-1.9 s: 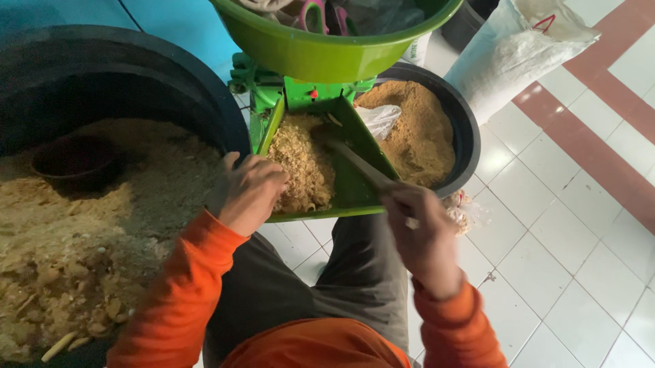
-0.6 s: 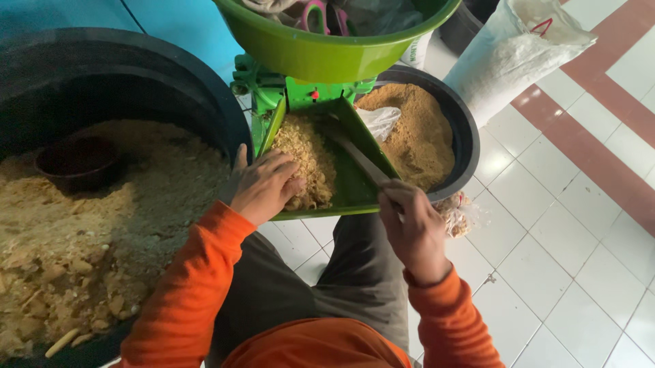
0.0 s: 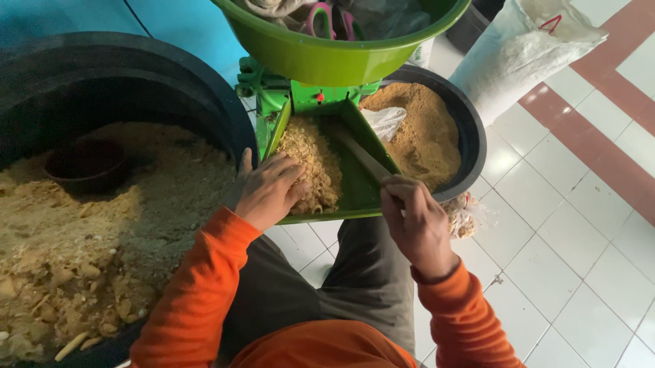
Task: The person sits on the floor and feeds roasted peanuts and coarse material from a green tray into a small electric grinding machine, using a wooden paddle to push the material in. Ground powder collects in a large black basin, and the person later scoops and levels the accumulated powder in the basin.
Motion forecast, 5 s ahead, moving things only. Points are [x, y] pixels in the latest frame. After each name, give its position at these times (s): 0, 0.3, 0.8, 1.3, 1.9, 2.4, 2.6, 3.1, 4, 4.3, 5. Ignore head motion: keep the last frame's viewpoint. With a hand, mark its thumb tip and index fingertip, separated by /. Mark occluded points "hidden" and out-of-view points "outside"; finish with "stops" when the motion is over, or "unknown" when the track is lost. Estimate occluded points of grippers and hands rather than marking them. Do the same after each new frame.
wooden paddle: [365, 158] [358, 152] [364, 161] [364, 170] [413, 175] [365, 170] [352, 168] [339, 159] [344, 157] [340, 156] [344, 164]
left hand: [306, 186]/[300, 169] [303, 186]/[299, 172] [306, 188]/[301, 180] [309, 193]/[303, 180] [326, 201]/[340, 200] [299, 181]/[296, 166] [295, 183]/[293, 170] [282, 140]/[286, 138] [277, 133]/[278, 134] [278, 146]/[286, 139] [303, 172]/[287, 154]
right hand: [385, 192]/[393, 189] [374, 191]/[383, 185] [392, 196]/[401, 193] [382, 208]/[389, 202] [477, 216]/[494, 219] [392, 202]/[398, 196] [374, 209]/[384, 204] [352, 199]/[361, 195] [350, 201]/[358, 193] [340, 197]/[344, 188] [369, 202]/[375, 195]

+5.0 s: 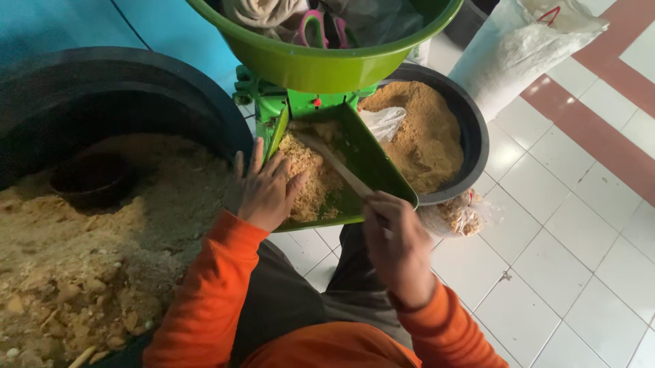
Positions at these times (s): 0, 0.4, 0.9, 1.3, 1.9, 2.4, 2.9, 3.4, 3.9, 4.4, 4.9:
wooden paddle: [343, 170] [334, 161] [351, 172] [330, 172] [330, 163] [359, 177] [350, 165] [361, 173] [387, 190] [375, 190] [374, 182]
left hand: [303, 178]/[286, 160] [309, 166]/[289, 156] [297, 166]/[294, 156] [294, 181]/[291, 164] [292, 181]/[289, 169] [295, 182]/[293, 169] [295, 180]/[292, 168] [298, 181]/[292, 169] [301, 184]/[294, 165] [307, 192]/[293, 165] [305, 192]/[292, 164]
right hand: [369, 207]/[375, 201] [349, 203]/[358, 198] [369, 206]/[376, 199] [349, 213]/[356, 207] [338, 207]/[343, 199] [384, 208]/[393, 205] [364, 207]/[372, 202] [380, 206]/[386, 200] [443, 236]/[460, 229] [408, 226]/[418, 223] [398, 208]/[406, 208]

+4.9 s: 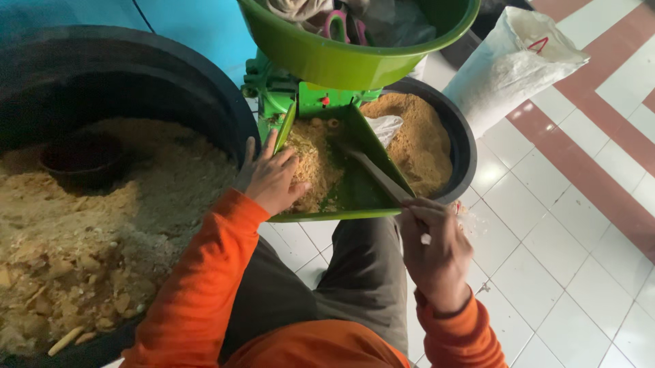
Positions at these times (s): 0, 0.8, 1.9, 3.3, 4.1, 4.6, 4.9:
wooden paddle: [381, 177] [364, 151] [333, 159] [365, 162] [397, 180] [358, 149] [375, 167]
left hand: [306, 187]/[294, 159] [302, 193]/[291, 166] [302, 190]/[295, 161] [307, 200]/[314, 188] [313, 156]/[308, 161] [268, 194]/[270, 198] [280, 181]/[276, 189]
right hand: [401, 203]/[410, 203] [379, 192]/[385, 184] [352, 213]/[355, 203] [388, 195]/[397, 190] [427, 217]/[437, 212] [368, 183]/[375, 176] [425, 198]/[434, 196]

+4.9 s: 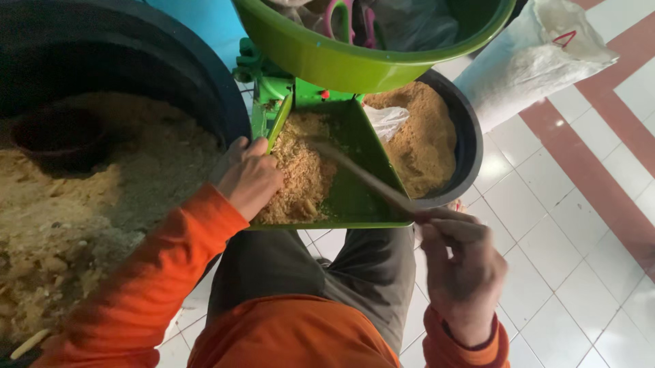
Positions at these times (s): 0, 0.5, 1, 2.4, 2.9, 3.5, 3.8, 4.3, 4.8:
wooden paddle: [372, 182] [341, 174] [396, 192] [385, 185] [369, 174] [391, 194] [380, 183] [362, 158] [374, 174]
left hand: [270, 181]/[265, 188] [266, 182]/[274, 181] [310, 214]/[329, 200] [274, 171]/[269, 177] [260, 201]/[251, 208] [304, 156]/[300, 151] [297, 166]/[283, 158] stops
right hand: [425, 222]/[436, 221] [354, 212]/[367, 210] [445, 236]/[460, 235] [399, 213]/[408, 208] [380, 209]/[385, 202] [423, 228]/[436, 225] [395, 206]/[404, 201] [377, 200]/[381, 196] [398, 200]/[404, 197]

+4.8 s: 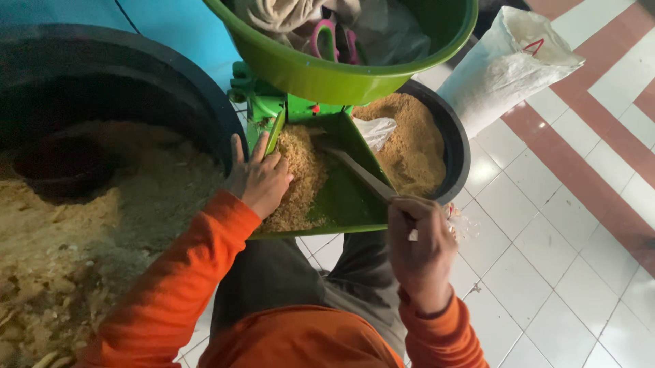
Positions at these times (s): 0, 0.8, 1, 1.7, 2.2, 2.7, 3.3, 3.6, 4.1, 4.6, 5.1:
wooden paddle: [366, 177] [359, 172] [364, 175] [352, 163] [336, 175] [325, 174] [366, 171] [359, 174] [349, 166] [340, 177] [324, 171]
left hand: [292, 178]/[279, 169] [298, 168]/[289, 152] [301, 168]/[286, 154] [306, 163]/[293, 153] [297, 178]/[283, 173] [298, 176]/[284, 174] [305, 181]/[290, 171] [307, 173]/[296, 161] [304, 173]/[288, 174] [302, 172]/[287, 169] [299, 179]/[279, 179]
right hand: [390, 200]/[396, 196] [372, 201]/[375, 195] [373, 200]/[378, 192] [366, 200]/[368, 191] [357, 217]/[364, 210] [331, 214]/[331, 202] [395, 204]/[398, 198] [384, 217]/[386, 210] [364, 203]/[366, 197] [364, 223]/[369, 215] [332, 209]/[328, 196]

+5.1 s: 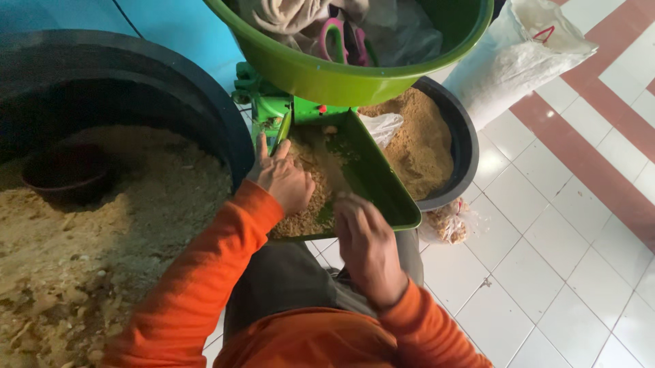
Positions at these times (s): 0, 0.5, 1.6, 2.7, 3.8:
wooden paddle: [335, 175] [368, 175] [364, 171] [346, 169] [346, 170]
left hand: [307, 180]/[286, 181] [310, 182]/[297, 182] [300, 196]/[297, 191] [316, 195]/[295, 179] [285, 181]/[280, 191]
right hand: [343, 213]/[340, 200] [390, 210]/[398, 207] [391, 219]/[395, 212] [358, 206]/[360, 198] [356, 215]/[360, 205]

